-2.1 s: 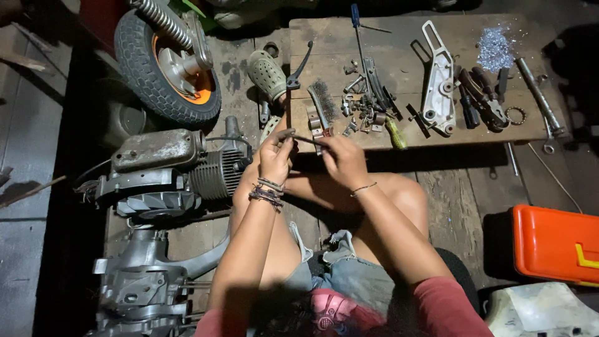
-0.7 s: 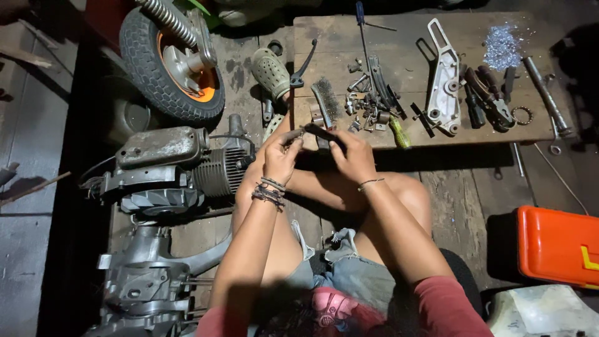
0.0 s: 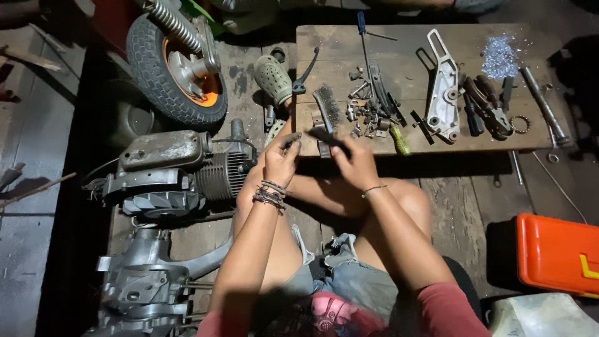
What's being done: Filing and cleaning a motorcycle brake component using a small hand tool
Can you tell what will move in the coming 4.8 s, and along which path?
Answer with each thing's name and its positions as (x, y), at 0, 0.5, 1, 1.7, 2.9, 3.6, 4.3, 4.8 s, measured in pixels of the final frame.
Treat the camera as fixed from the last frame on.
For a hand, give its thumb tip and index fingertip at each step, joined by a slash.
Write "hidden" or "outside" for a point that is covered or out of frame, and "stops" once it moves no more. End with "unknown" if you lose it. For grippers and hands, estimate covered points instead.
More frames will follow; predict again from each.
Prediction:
dark folded sandpaper: (325, 138) (315, 140) stops
left hand: (297, 141)/(297, 132) (312, 151)/(310, 143) (312, 151)/(310, 145) (306, 146)/(304, 141) (307, 145)/(303, 140) (315, 151)/(311, 149) (305, 147)/(302, 143) (305, 146)/(302, 139)
right hand: (335, 149)/(334, 143) (329, 148)/(328, 134) (324, 152)/(322, 136) (327, 150)/(325, 135) (327, 151)/(326, 137) stops

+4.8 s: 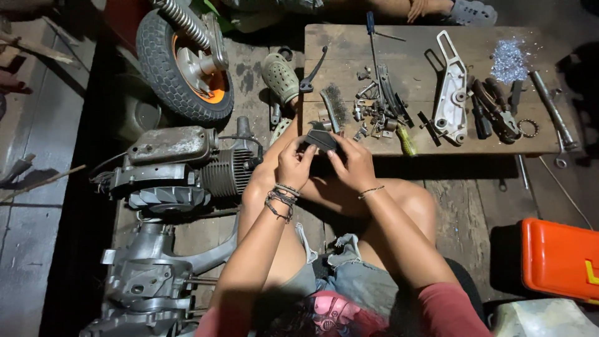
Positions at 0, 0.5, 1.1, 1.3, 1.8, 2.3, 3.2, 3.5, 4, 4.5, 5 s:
dark folded sandpaper: (320, 140) (320, 141) (318, 142) (317, 142) (316, 142) (320, 140) (321, 139) (321, 139) (332, 132) (325, 139) (327, 137)
left hand: (312, 146)/(309, 139) (310, 144)/(306, 134) (320, 151)/(314, 139) (314, 147)/(308, 137) (321, 152)/(316, 142) (320, 151)/(318, 146) (315, 147)/(312, 141) (320, 152)/(316, 147) (305, 143)/(291, 132) (308, 144)/(297, 133) (310, 145)/(299, 133)
right hand: (329, 152)/(330, 135) (329, 154)/(329, 136) (328, 154)/(327, 138) (326, 155)/(326, 138) (328, 152)/(324, 139) (331, 150)/(329, 137) (331, 150)/(331, 137) (332, 150)/(330, 136) (348, 142)/(339, 132) (335, 150)/(335, 130) (338, 149)/(340, 130)

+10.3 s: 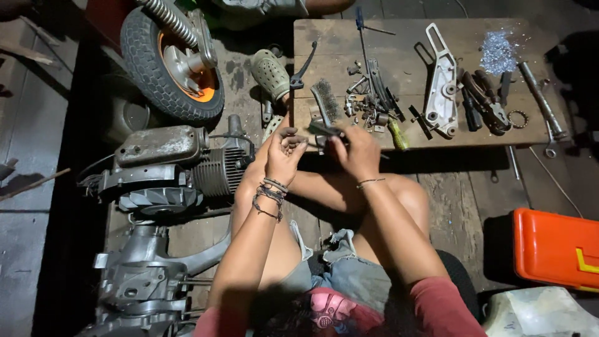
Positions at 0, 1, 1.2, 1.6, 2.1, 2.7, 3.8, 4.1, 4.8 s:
dark folded sandpaper: (325, 130) (325, 127) (317, 138) (320, 132) (319, 138) (320, 137) (324, 129) (328, 128) (311, 145)
right hand: (331, 139)/(338, 132) (332, 138)/(338, 129) (324, 149)/(328, 137) (327, 144)/(333, 138) (326, 152)/(327, 137) (328, 150)/(331, 136) (332, 142)/(333, 130) (339, 144)/(339, 127) (338, 159)/(327, 140)

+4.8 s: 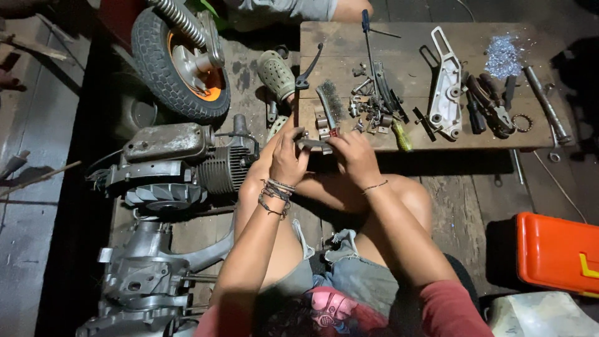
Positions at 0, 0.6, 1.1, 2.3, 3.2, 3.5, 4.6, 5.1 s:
dark folded sandpaper: (314, 144) (312, 139) (316, 138) (322, 136) (362, 115) (382, 110) (397, 92) (395, 92)
small metal bolt: hidden hidden hidden (305, 139) (345, 134) (355, 130) (347, 112) (346, 111)
left hand: (308, 144)/(301, 129) (317, 148)/(304, 127) (319, 151)/(306, 130) (311, 143)/(296, 124) (353, 140)/(344, 129) (350, 132)/(350, 128) (341, 114)/(338, 111) (340, 112)/(337, 109)
right hand: (341, 158)/(331, 139) (326, 148)/(322, 131) (330, 148)/(327, 127) (334, 144)/(331, 125) (347, 132)/(351, 130) (358, 128)/(358, 131) (364, 106)/(350, 109) (360, 110)/(353, 109)

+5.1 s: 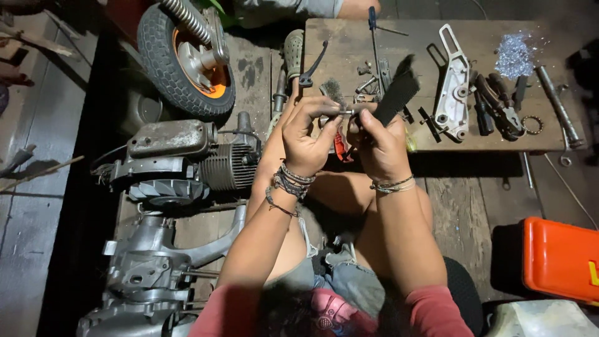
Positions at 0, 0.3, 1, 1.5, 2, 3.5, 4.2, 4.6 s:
dark folded sandpaper: (397, 94) (403, 96) (371, 115) (354, 124) (367, 109) (300, 135) (326, 138) (329, 135)
small metal bolt: (346, 112) (352, 107) (344, 128) (338, 141) hidden hidden hidden hidden
left hand: (339, 114)/(335, 110) (345, 111)/(340, 106) (334, 130)/(333, 127) (333, 141)/(331, 140) (334, 123)/(329, 119) (295, 131)/(298, 125) (299, 143)/(316, 152) (308, 144)/(309, 138)
right hand: (361, 112)/(353, 111) (370, 110)/(361, 109) (346, 130)/(351, 133) (341, 137)/(341, 145) (354, 122)/(359, 120) (318, 127)/(308, 119) (326, 154)/(327, 126) (327, 147)/(322, 135)

